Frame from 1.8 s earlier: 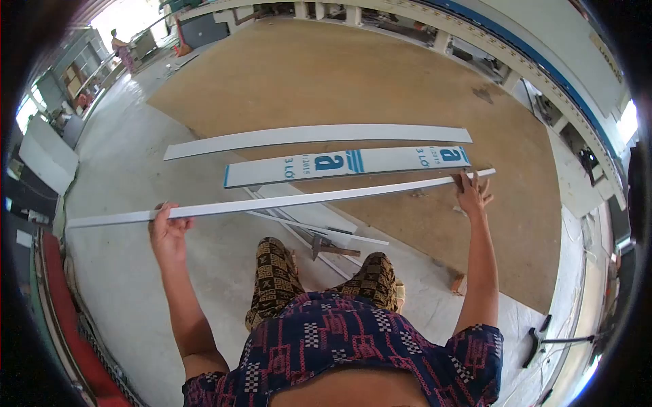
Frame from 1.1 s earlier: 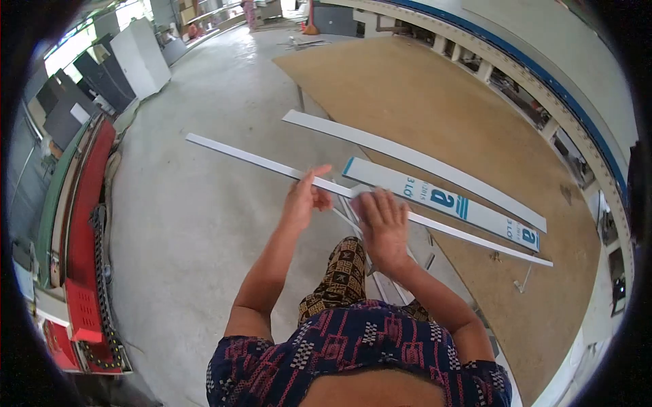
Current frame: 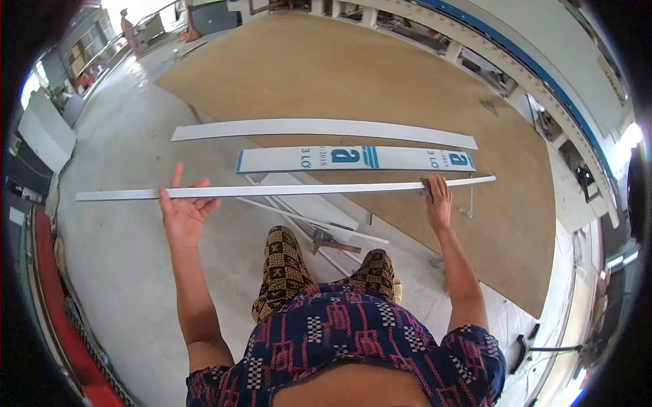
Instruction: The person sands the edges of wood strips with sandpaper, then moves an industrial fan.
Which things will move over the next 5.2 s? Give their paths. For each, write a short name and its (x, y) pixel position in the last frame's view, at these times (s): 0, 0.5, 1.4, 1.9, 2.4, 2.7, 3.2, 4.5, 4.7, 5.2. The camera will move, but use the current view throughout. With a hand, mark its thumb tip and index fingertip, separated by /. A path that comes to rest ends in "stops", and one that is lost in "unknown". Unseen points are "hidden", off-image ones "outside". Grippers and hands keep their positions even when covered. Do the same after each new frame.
long narrow white strip: (301, 189) (311, 191) (317, 191) (257, 194) (267, 194) (307, 186) (310, 184) (210, 165) (272, 159) (290, 148)
small brown sandpaper pad: (428, 186) (389, 188) (461, 176) (274, 196) (334, 191) (411, 179) (400, 175) (427, 169) (336, 163) (304, 150)
left hand: (160, 189)/(181, 166) (174, 202)/(172, 180) (166, 203)/(166, 191) (168, 197)/(171, 199) (165, 196)/(165, 199) (162, 190)/(163, 192) (147, 190)/(151, 191) (167, 183)/(174, 185) (225, 163)/(237, 168) (251, 145)/(278, 141)
right hand: (424, 193)/(427, 177) (392, 200)/(394, 180) (461, 173)/(466, 167) (287, 212)/(281, 184) (344, 205)/(340, 180) (409, 191)/(414, 169) (395, 183)/(401, 166) (432, 161)/(426, 158) (347, 145)/(341, 141) (306, 127)/(304, 114)

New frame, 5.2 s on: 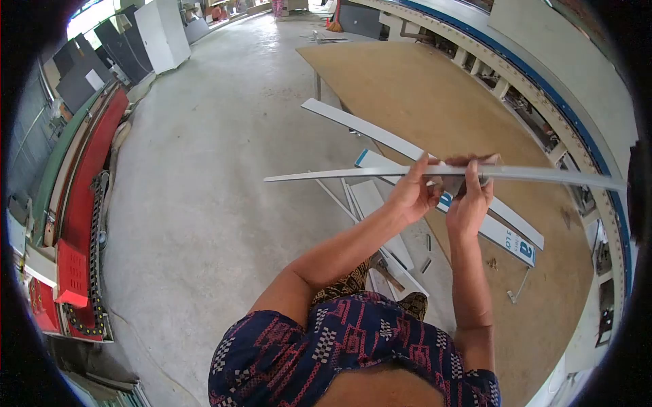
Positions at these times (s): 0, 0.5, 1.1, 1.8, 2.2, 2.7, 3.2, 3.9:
long narrow white strip: (448, 171) (494, 63) outside (338, 63) (301, 73) (333, 103) (376, 126) (359, 102)
small brown sandpaper pad: (461, 178) (537, 73) (460, 30) (498, 171) (521, 148) (412, 136) (456, 153) (504, 263)
left hand: (419, 153)/(436, 161) (425, 99)/(418, 82) (417, 24)/(415, 34) (245, 23)/(263, 36) (310, 61)/(317, 75) (370, 109)/(373, 113) (346, 106)/(344, 105) (315, 83)/(314, 90)
right hand: (472, 163)/(471, 154) (542, 11)/(530, 15) (466, 58)/(481, 26) (497, 177)/(500, 167) (515, 153)/(526, 141) (412, 138)/(415, 135) (453, 165)/(454, 143) (505, 265)/(514, 253)

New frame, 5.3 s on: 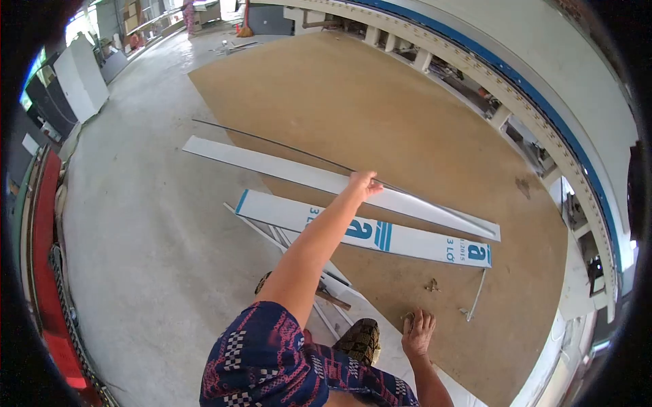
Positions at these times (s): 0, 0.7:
long narrow white strip: (351, 170) (373, 178)
left hand: (375, 170)/(373, 173) (299, 257)/(302, 270)

